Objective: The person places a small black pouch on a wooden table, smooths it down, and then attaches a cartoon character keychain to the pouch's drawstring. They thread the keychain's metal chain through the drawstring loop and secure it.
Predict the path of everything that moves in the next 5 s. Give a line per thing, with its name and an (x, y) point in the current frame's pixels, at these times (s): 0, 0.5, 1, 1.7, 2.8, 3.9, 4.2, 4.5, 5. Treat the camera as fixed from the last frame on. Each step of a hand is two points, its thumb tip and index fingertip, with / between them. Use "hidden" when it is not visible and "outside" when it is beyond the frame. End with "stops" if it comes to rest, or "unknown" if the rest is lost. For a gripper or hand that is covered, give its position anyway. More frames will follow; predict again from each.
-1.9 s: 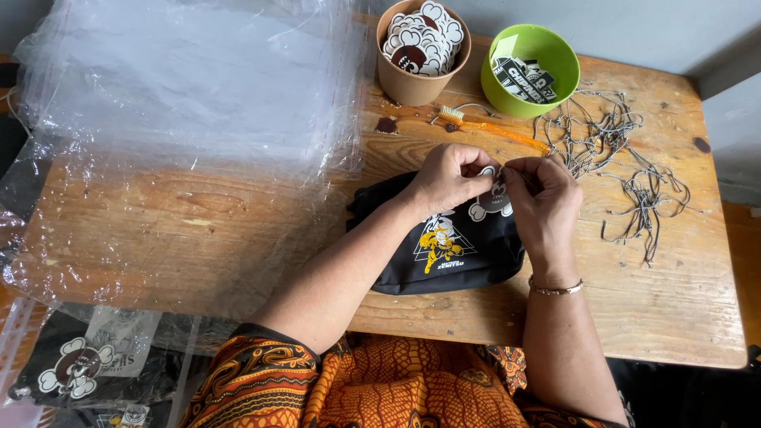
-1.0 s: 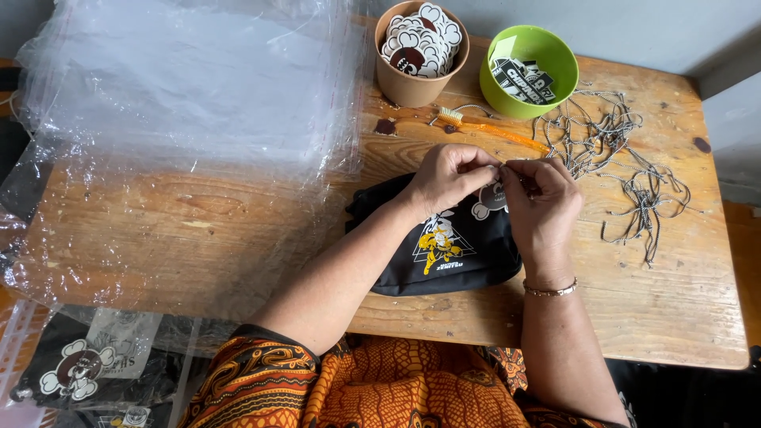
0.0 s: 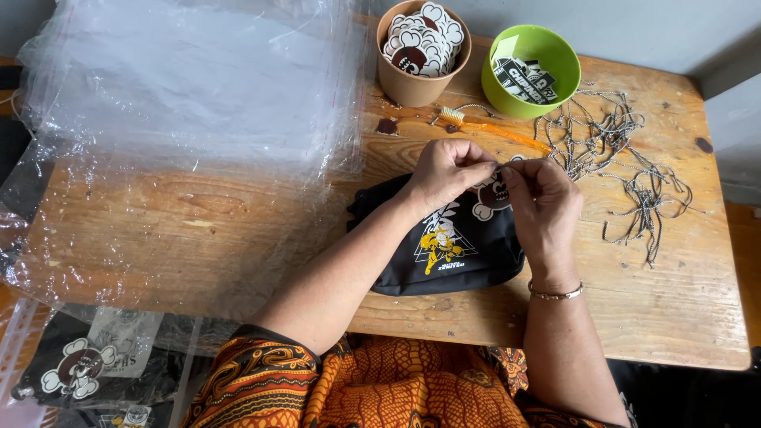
skull-and-crossbones keychain tag: (495, 193) (498, 193) (494, 193) (492, 199) (494, 200) (489, 220) stops
left hand: (499, 170)/(501, 164) (498, 172)/(503, 163) (492, 170)/(501, 163) (494, 163)/(498, 164) (502, 176)/(504, 177) (481, 131)/(481, 138) (510, 174)/(496, 167) (502, 192)/(499, 185) (494, 193)/(492, 194)
right hand: (509, 168)/(510, 171) (507, 161)/(511, 169) (507, 164)/(509, 171) (498, 171)/(503, 169) (503, 172)/(507, 170) (479, 200)/(482, 192) (485, 194)/(489, 192) (500, 195)/(504, 191) (499, 195)/(500, 188)

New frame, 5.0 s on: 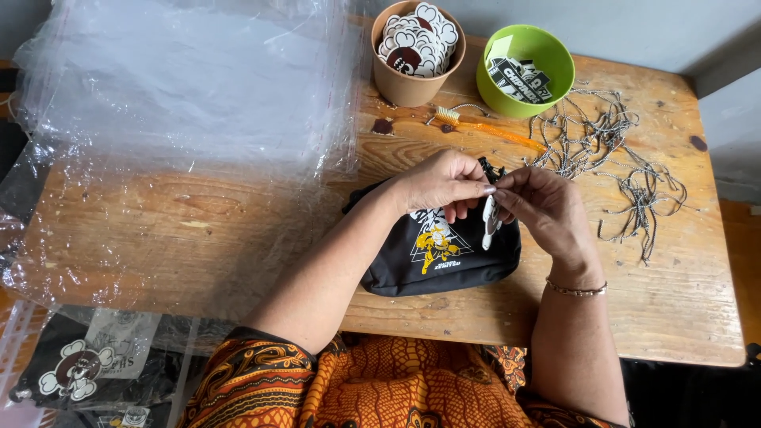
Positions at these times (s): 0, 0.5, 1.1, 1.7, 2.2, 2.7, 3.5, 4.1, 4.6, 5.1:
skull-and-crossbones keychain tag: (490, 218) (483, 230) (484, 223) (491, 229) (493, 218) (493, 220) (487, 237) (490, 229) (493, 222) (491, 222)
left hand: (488, 193)/(486, 194) (487, 183)/(483, 188) (480, 182)/(474, 187) (483, 188)/(478, 192) (481, 185)/(471, 191) (489, 181)/(482, 190) (489, 166)/(481, 170) (494, 197)/(492, 192) (478, 173)/(481, 174) (485, 175)/(492, 177)
right hand: (494, 195)/(495, 188) (483, 207)/(484, 202) (482, 206)/(496, 204) (479, 192)/(487, 199) (500, 177)/(494, 190) (504, 182)/(492, 174) (487, 202)/(486, 206) (458, 219)/(455, 221) (442, 214)/(439, 215) (440, 223)/(442, 226)

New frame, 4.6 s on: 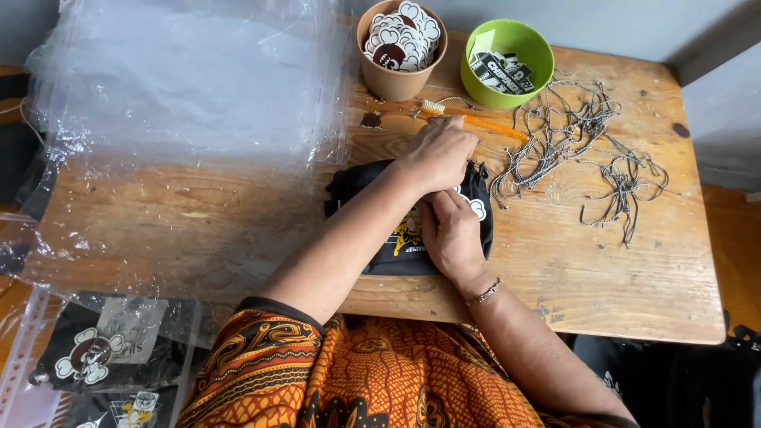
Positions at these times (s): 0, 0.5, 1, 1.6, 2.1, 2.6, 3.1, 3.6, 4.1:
skull-and-crossbones keychain tag: (473, 206) (473, 207) (473, 208) (467, 203) (463, 201) (455, 191) (454, 199) (462, 184) (469, 180)
left hand: (462, 161)/(465, 162) (469, 162)/(475, 164) (463, 176)/(470, 174) (455, 172)/(461, 166) (455, 168)/(456, 171) (467, 169)/(469, 167) (460, 153)/(461, 150) stops
right hand: (425, 200)/(423, 201) (425, 208)/(427, 211) (423, 206)/(425, 212) (419, 203)/(420, 206) (423, 202)/(422, 201) (445, 193)/(443, 196) (464, 167)/(461, 174) (459, 153)/(464, 156) (469, 151)/(468, 153)

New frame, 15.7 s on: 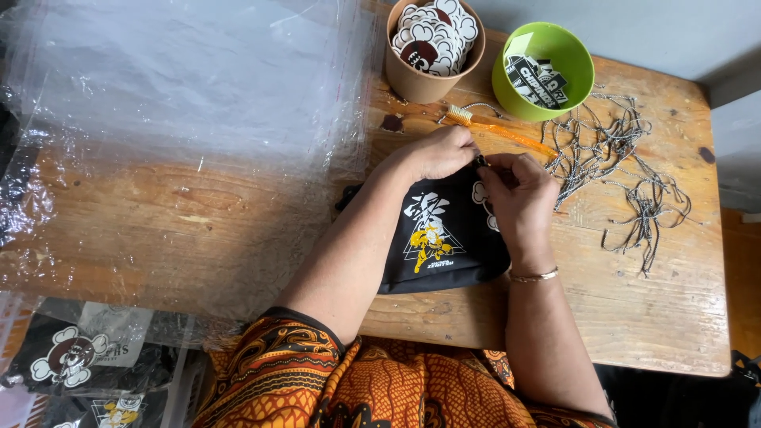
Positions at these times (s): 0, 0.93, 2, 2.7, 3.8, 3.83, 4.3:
left hand: (475, 154)/(472, 164) (486, 147)/(484, 156) (502, 167)/(503, 168) (494, 163)/(499, 155) (485, 154)/(488, 161) (485, 154)/(487, 161) (492, 157)/(490, 165)
right hand: (485, 169)/(491, 159) (481, 174)/(488, 176) (492, 158)/(486, 169) (502, 160)/(499, 169) (499, 162)/(502, 161) (498, 161)/(501, 162) (491, 162)/(499, 166)

